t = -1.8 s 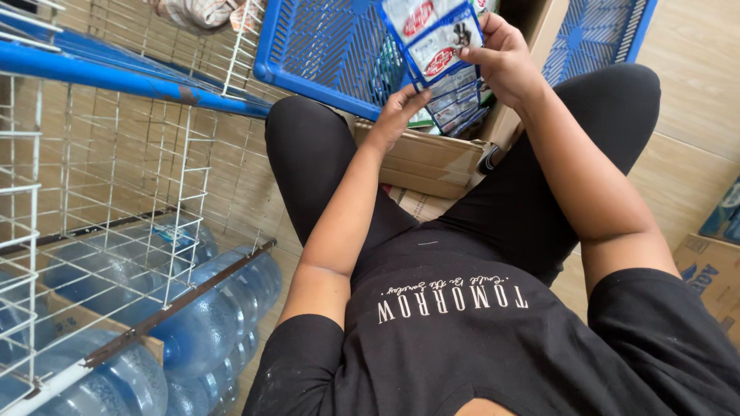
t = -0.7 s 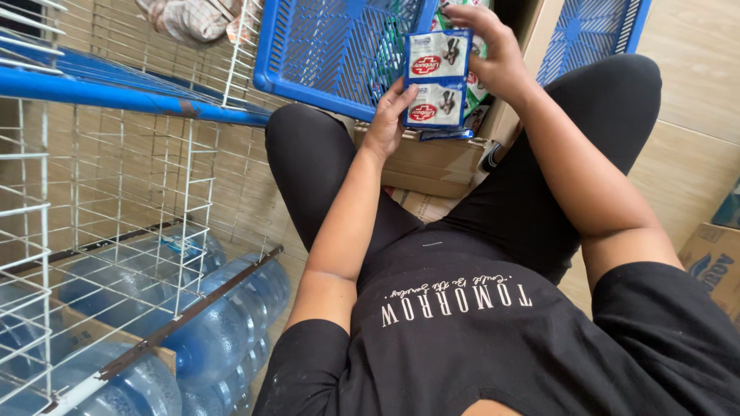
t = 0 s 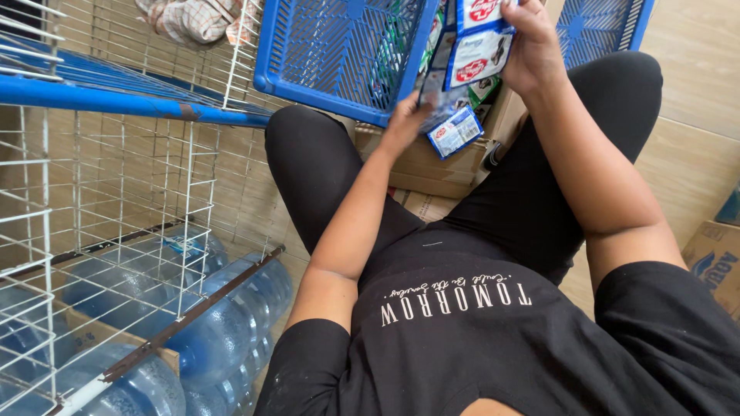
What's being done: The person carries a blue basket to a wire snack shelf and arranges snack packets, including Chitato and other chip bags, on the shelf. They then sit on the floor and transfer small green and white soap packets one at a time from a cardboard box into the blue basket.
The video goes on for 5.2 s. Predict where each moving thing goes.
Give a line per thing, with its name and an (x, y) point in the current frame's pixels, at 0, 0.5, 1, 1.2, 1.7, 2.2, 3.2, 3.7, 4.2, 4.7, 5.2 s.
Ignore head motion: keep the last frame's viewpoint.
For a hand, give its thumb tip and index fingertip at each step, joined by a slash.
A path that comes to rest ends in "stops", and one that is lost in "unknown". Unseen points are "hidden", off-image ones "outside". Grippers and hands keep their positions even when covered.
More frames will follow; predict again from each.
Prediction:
blue and white sachet strip: (472, 64) (430, 89) (440, 71) (434, 74) (417, 69) (420, 67) (429, 66) (435, 76) (424, 78) (460, 66) (430, 72)
left hand: (437, 102)/(442, 91) (387, 76)/(414, 66) (381, 76)/(404, 57) (397, 82)/(406, 58) (380, 73)/(389, 56) (379, 72)/(385, 55) (390, 78)/(390, 56) (407, 87)/(417, 66) (403, 79)/(409, 66) (433, 91)/(437, 81) (402, 78)/(412, 67)
right hand: (504, 7)/outside (432, 61)/(433, 33) (457, 34)/(456, 15) (448, 36)/(451, 15) (430, 79)/(438, 50) (447, 62)/(457, 44) (464, 51)/(463, 37) (456, 38)/(454, 33) (430, 74)/(431, 53) (496, 14)/(489, 12) (437, 54)/(446, 22)

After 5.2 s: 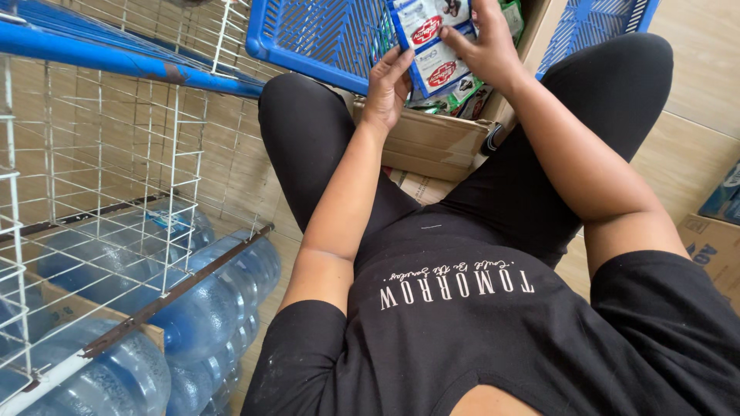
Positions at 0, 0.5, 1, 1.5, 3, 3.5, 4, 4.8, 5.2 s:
blue and white sachet strip: (435, 46) (466, 36) (471, 42) (431, 42) outside hidden hidden hidden hidden
green and white sachet strip: hidden hidden hidden hidden hidden outside outside (517, 9) (468, 34)
left hand: (406, 52)/(416, 41) (423, 60)/(432, 49) (441, 82)/(452, 77) (385, 49)/(415, 40) (421, 47)/(422, 30) (452, 36)/(455, 20) (443, 41)/(447, 27) (430, 38)/(432, 21) (428, 46)/(443, 33)
right hand: (443, 27)/outside outside outside (440, 31)/(448, 7) outside unknown

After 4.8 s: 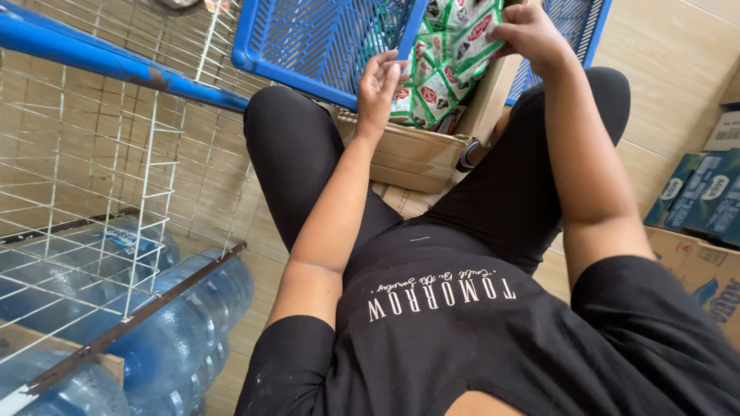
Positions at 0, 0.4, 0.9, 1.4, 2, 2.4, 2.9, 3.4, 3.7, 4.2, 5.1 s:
green and white sachet strip: (472, 40) (433, 59) (437, 71) (438, 75) (446, 69) (447, 73) (438, 81) (435, 81) (436, 72) (455, 63) (426, 74)
left hand: (397, 64)/(398, 49) (395, 71)/(409, 61) (411, 88)/(416, 70) (419, 93)/(418, 76) (425, 97)/(426, 88) (419, 100)/(422, 87) (406, 92)/(413, 85) (385, 80)/(409, 76) (408, 94)/(414, 81) (424, 109)/(425, 91) (387, 77)/(395, 63)
right hand: (484, 34)/(483, 30) (454, 89)/(450, 74) (447, 82)/(449, 50) (439, 75)/(445, 54) (451, 56)/(451, 43) (448, 66)/(454, 45) (456, 68)/(442, 57) (453, 71)/(440, 63) (460, 64)/(444, 34) (457, 57)/(454, 45) (431, 119)/(420, 79)

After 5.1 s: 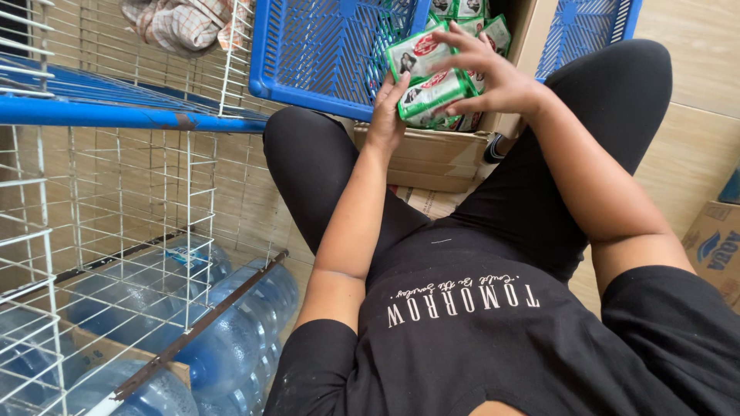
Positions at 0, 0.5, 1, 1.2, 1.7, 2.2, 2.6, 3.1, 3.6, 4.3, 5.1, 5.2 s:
green and white sachet strip: (430, 76) (437, 101) (448, 79) (443, 89) (441, 93) (439, 86) (448, 80) (431, 90) (435, 85) (445, 91) (442, 96) (430, 105)
left hand: (404, 75)/(411, 59) (410, 77)/(411, 61) (430, 87)/(438, 79) (425, 92)/(430, 79) (407, 81)/(428, 75) (424, 86)/(428, 71) (431, 90)/(432, 74) (393, 77)/(418, 67) (409, 78)/(416, 65) (443, 93)/(395, 52) (422, 87)/(426, 78) (416, 86)/(419, 74)
right hand: (452, 113)/(435, 74) (441, 82)/(436, 61) (473, 44)/(473, 22) (468, 48)/(465, 35) (481, 69)/(454, 69) (444, 93)/(444, 39) (461, 56)/(468, 31) (449, 108)/(434, 87) (451, 103)/(441, 48) (490, 56)/(485, 53) (482, 53)/(490, 41) (461, 79)/(462, 67)

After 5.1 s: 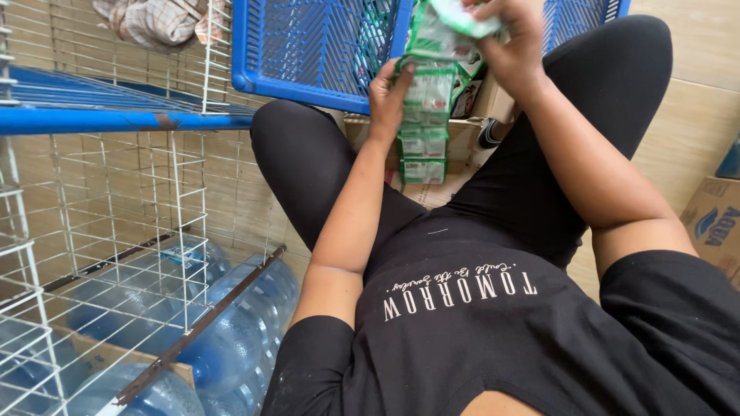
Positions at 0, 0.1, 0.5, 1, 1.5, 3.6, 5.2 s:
green and white sachet strip: (432, 79) (421, 88) (416, 84) (421, 90) (434, 60) (408, 49) (408, 57)
left hand: (412, 70)/(415, 60) (405, 70)/(408, 56) (393, 65)/(395, 49) (387, 53)/(396, 39) (427, 57)/(434, 49) outside (391, 31)/(388, 12)
right hand: (471, 31)/(479, 18) (451, 60)/(452, 47) (433, 90)/(418, 71) (428, 73)/(428, 32) (442, 33)/(439, 8) unknown

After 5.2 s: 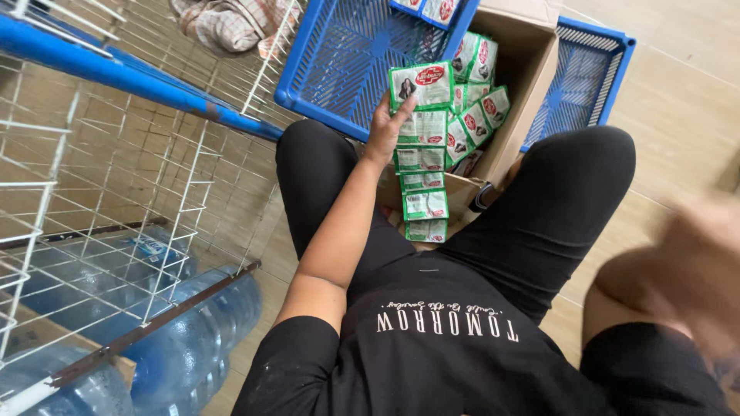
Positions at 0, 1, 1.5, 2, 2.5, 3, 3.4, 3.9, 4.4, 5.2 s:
green and white sachet strip: (421, 127) (447, 133) (436, 134) (468, 116) (442, 127) (474, 107) (442, 119) (471, 112) (439, 121) (447, 112)
left hand: (412, 103)/(412, 88) (432, 130)/(437, 122) (419, 115)/(428, 106) (440, 138)/(445, 135) (428, 122)/(434, 110) (429, 129)/(434, 128) (427, 125)/(431, 111) (443, 140)/(445, 126) (421, 120)/(422, 107) (396, 104)/(414, 96)
right hand: (721, 328)/(709, 294) (504, 91)/(506, 74) (447, 117)/(465, 86) (510, 89)/(505, 80) (450, 114)/(459, 86) (496, 97)/(503, 63) (445, 120)/(462, 84) (482, 103)/(493, 75) (443, 122)/(453, 93) (450, 122)/(461, 99)

